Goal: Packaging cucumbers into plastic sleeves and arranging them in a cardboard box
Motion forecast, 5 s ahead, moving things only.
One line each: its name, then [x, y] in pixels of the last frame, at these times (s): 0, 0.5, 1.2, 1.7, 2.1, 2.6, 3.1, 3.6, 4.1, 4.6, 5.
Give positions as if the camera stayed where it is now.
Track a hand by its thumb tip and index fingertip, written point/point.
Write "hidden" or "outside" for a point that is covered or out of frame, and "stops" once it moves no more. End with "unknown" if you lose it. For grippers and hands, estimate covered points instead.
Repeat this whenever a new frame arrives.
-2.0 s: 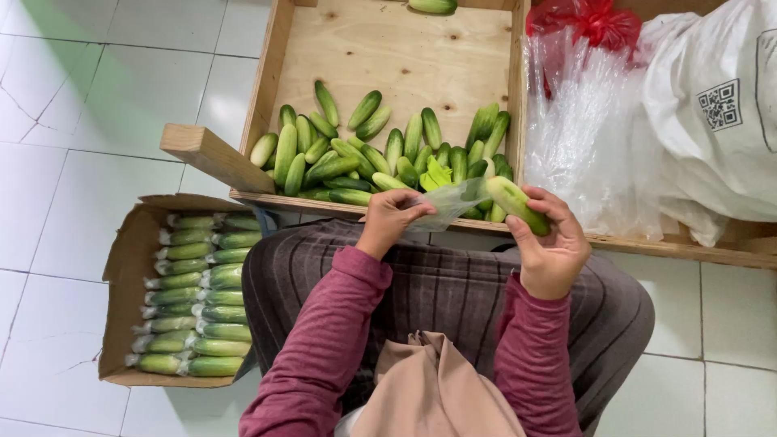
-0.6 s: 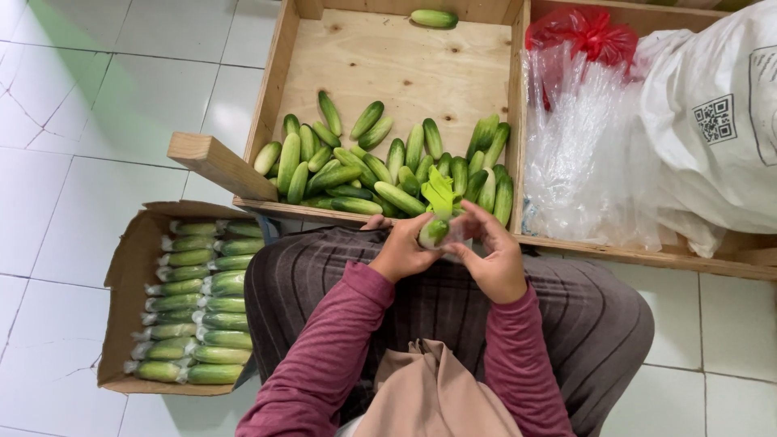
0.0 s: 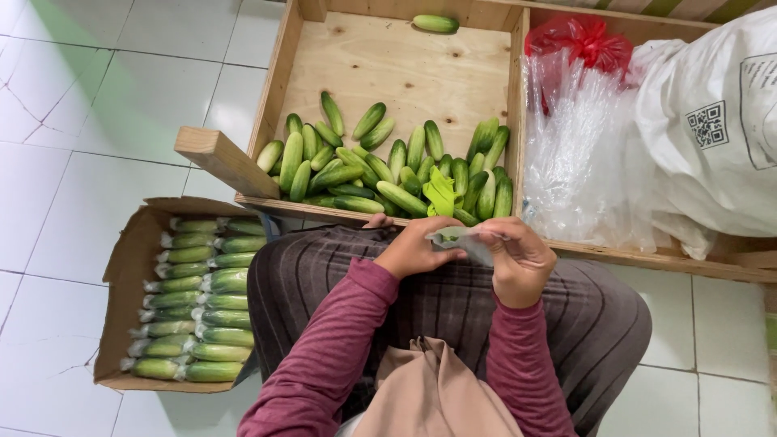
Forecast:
pale-tipped green cucumber: [447, 238] [437, 224] [413, 214] [428, 215] [440, 224] [444, 229] [443, 224] [445, 222] [431, 212] [425, 206] [429, 210]
clear plastic sleeve: [464, 243] [451, 179] [409, 167] [459, 174] [482, 186] [492, 197] [484, 193] [487, 192] [467, 176] [438, 163] [438, 161]
left hand: [465, 255]/[466, 227] [459, 235]/[454, 226] [433, 208]/[423, 191] [451, 223]/[438, 204] [464, 240]/[461, 217] [467, 244]/[467, 219] [465, 238]/[464, 218] [463, 235]/[463, 216] [454, 217]/[449, 204] [444, 204]/[441, 193] [437, 204]/[440, 191]
right hand: [482, 228]/[484, 230] [484, 206]/[505, 172] [465, 220]/[468, 217] [449, 233]/[462, 201] [496, 215]/[494, 211] [500, 213]/[503, 202] [520, 175]/[527, 165] [519, 170]/[522, 169] [546, 158]/[536, 151] [431, 212]/[433, 203] [440, 208]/[443, 202]

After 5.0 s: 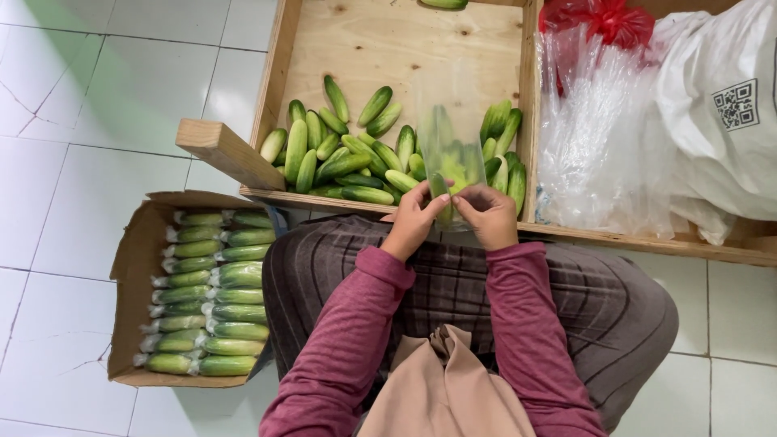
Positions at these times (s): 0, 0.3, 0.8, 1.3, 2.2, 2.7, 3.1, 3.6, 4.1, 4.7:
pale-tipped green cucumber: [441, 200] [443, 201] [439, 198] [437, 200] [432, 206] [433, 204] [431, 199] [429, 196] [421, 208] [414, 211]
clear plastic sleeve: [449, 148] [450, 148] [427, 146] [423, 148] [421, 151] [425, 149] [423, 145] [417, 149] [401, 160] [407, 169]
left hand: [448, 194]/[452, 180] [455, 196]/[453, 182] [445, 184]/[437, 181] [452, 188]/[436, 184] [428, 185]/[439, 174] [429, 186]/[430, 169] [435, 189]/[431, 179] [428, 180]/[442, 178] [411, 175]/[426, 179] [409, 180]/[422, 198]
right hand: [452, 197]/[455, 192] [456, 194]/[460, 191] [462, 189]/[459, 181] [452, 194]/[448, 182] [440, 208]/[436, 194] [443, 205]/[440, 189] [436, 213]/[440, 183] [433, 218]/[433, 191] [428, 229]/[423, 209] [434, 216]/[432, 192]

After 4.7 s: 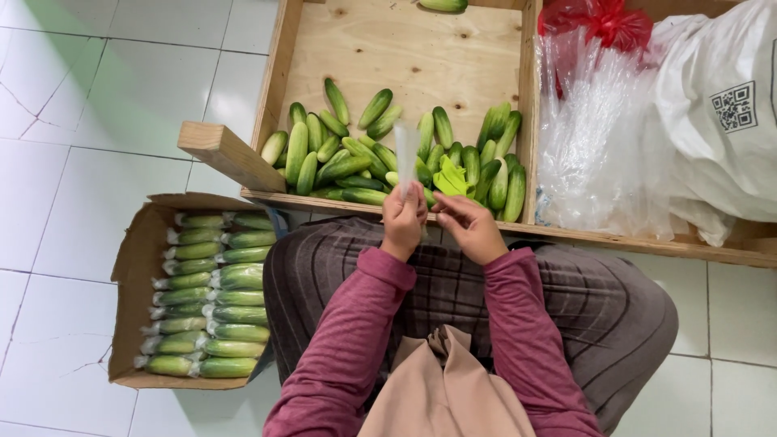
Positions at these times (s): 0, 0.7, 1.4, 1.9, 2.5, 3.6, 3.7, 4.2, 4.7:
pale-tipped green cucumber: [415, 212] hidden hidden hidden [461, 218] hidden hidden [443, 222] [450, 226]
clear plastic sleeve: [408, 170] [475, 207] [478, 205] [475, 201] [460, 205] [437, 190] [436, 189] [446, 210] [453, 211]
left hand: [410, 181]/[423, 199] [454, 227]/[460, 223] [470, 221]/[463, 216] [457, 212]/[458, 206] [443, 196]/[444, 187] [441, 192]/[437, 188] [440, 191]/[437, 187] [457, 198]/[452, 193] [463, 207]/[456, 196]
right hand: [435, 218]/[433, 193] [481, 199]/[480, 183] [517, 182]/[511, 188] [518, 182]/[510, 185] [486, 188]/[493, 181] [440, 200]/[438, 200] [442, 198]/[437, 201] [459, 195]/[461, 193] [464, 190]/[467, 188]

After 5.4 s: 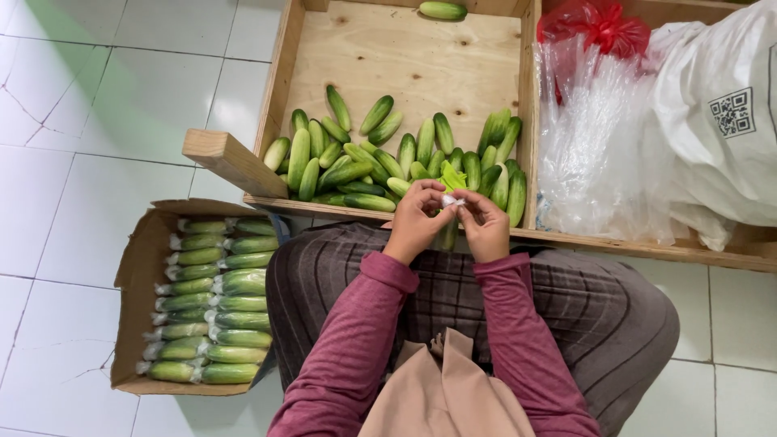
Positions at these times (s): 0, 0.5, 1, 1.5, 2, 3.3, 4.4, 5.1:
pale-tipped green cucumber: [448, 233] [445, 237] [442, 234] [444, 228] hidden [449, 224] [337, 206] [176, 292]
clear plastic sleeve: [449, 218] [449, 218] [444, 215] [449, 213] [455, 213] [450, 213] [329, 202] [171, 293]
left hand: [454, 206]/[448, 203] [457, 212]/[450, 207] [445, 208]/[444, 201] [446, 202]/[449, 192] [453, 206]/[462, 199] [444, 196]/[432, 168] [321, 181]/[314, 189] [234, 314]/[229, 308]
right hand: [456, 207]/[453, 192] [456, 209]/[460, 187] [453, 210]/[457, 194] [460, 201]/[462, 191] [460, 207]/[461, 197] [494, 191]/[479, 185] [378, 216]/[385, 190] [204, 288]/[211, 284]

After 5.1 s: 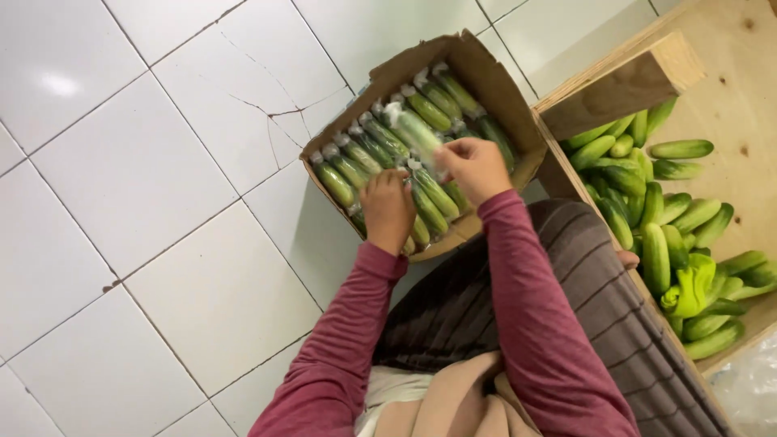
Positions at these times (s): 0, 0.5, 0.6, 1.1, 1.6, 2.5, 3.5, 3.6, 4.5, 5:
pale-tipped green cucumber: [420, 136] [367, 166] stops
clear plastic sleeve: [415, 132] [362, 161] stops
lime green cloth: [692, 285] [692, 285] [692, 285] [692, 285] [692, 285] [694, 286] [630, 262] [624, 263] [627, 261] [651, 307]
light green cucumber: hidden hidden hidden hidden hidden hidden hidden hidden [705, 188] [677, 282]
left hand: [409, 187]/[408, 178] [374, 206]/[371, 190] [375, 203]/[367, 190] [379, 207]/[369, 185] [388, 212]/[376, 191] [619, 263]/[630, 241] [648, 188]/[661, 190] [643, 198]/[652, 201] [692, 201]/[684, 184] [690, 286]/[696, 275]
right hand: [435, 154]/[436, 152] [381, 177]/[385, 168] [378, 178]/[381, 166] [378, 189]/[374, 182] [396, 182]/[387, 169] [665, 295]/[687, 286] [631, 287]/[625, 276] [622, 284]/[615, 275] [624, 278]/[624, 273] [662, 282]/[699, 263]

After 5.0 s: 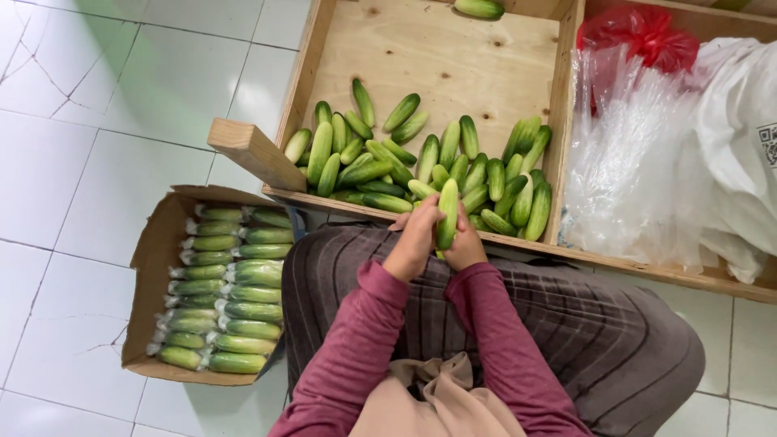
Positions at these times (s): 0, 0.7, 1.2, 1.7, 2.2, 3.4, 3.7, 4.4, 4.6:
lime green cloth: [444, 246] [478, 198] [448, 201] [468, 192] [474, 206] [478, 205] [456, 257] [470, 204] [454, 204]
light green cucumber: [447, 214] [439, 198] [439, 204] [457, 221] [463, 222] [468, 208] [460, 200] [458, 208] [448, 205]
left hand: [450, 211]/[458, 196] [432, 181]/[431, 181] [442, 191]/[449, 184] [453, 195]/[461, 193] [467, 191]/[471, 183] [465, 194]/[474, 184] [469, 191]/[465, 180] [447, 201]/[457, 191] [437, 198]/[447, 182]
right hand: [434, 224]/[454, 186] [489, 206]/[490, 205] [459, 214]/[459, 189] [477, 206]/[478, 183] [480, 207]/[467, 203] [477, 211]/[463, 212] [469, 217]/[456, 220] [473, 210]/[461, 208] [453, 217]/[447, 210]

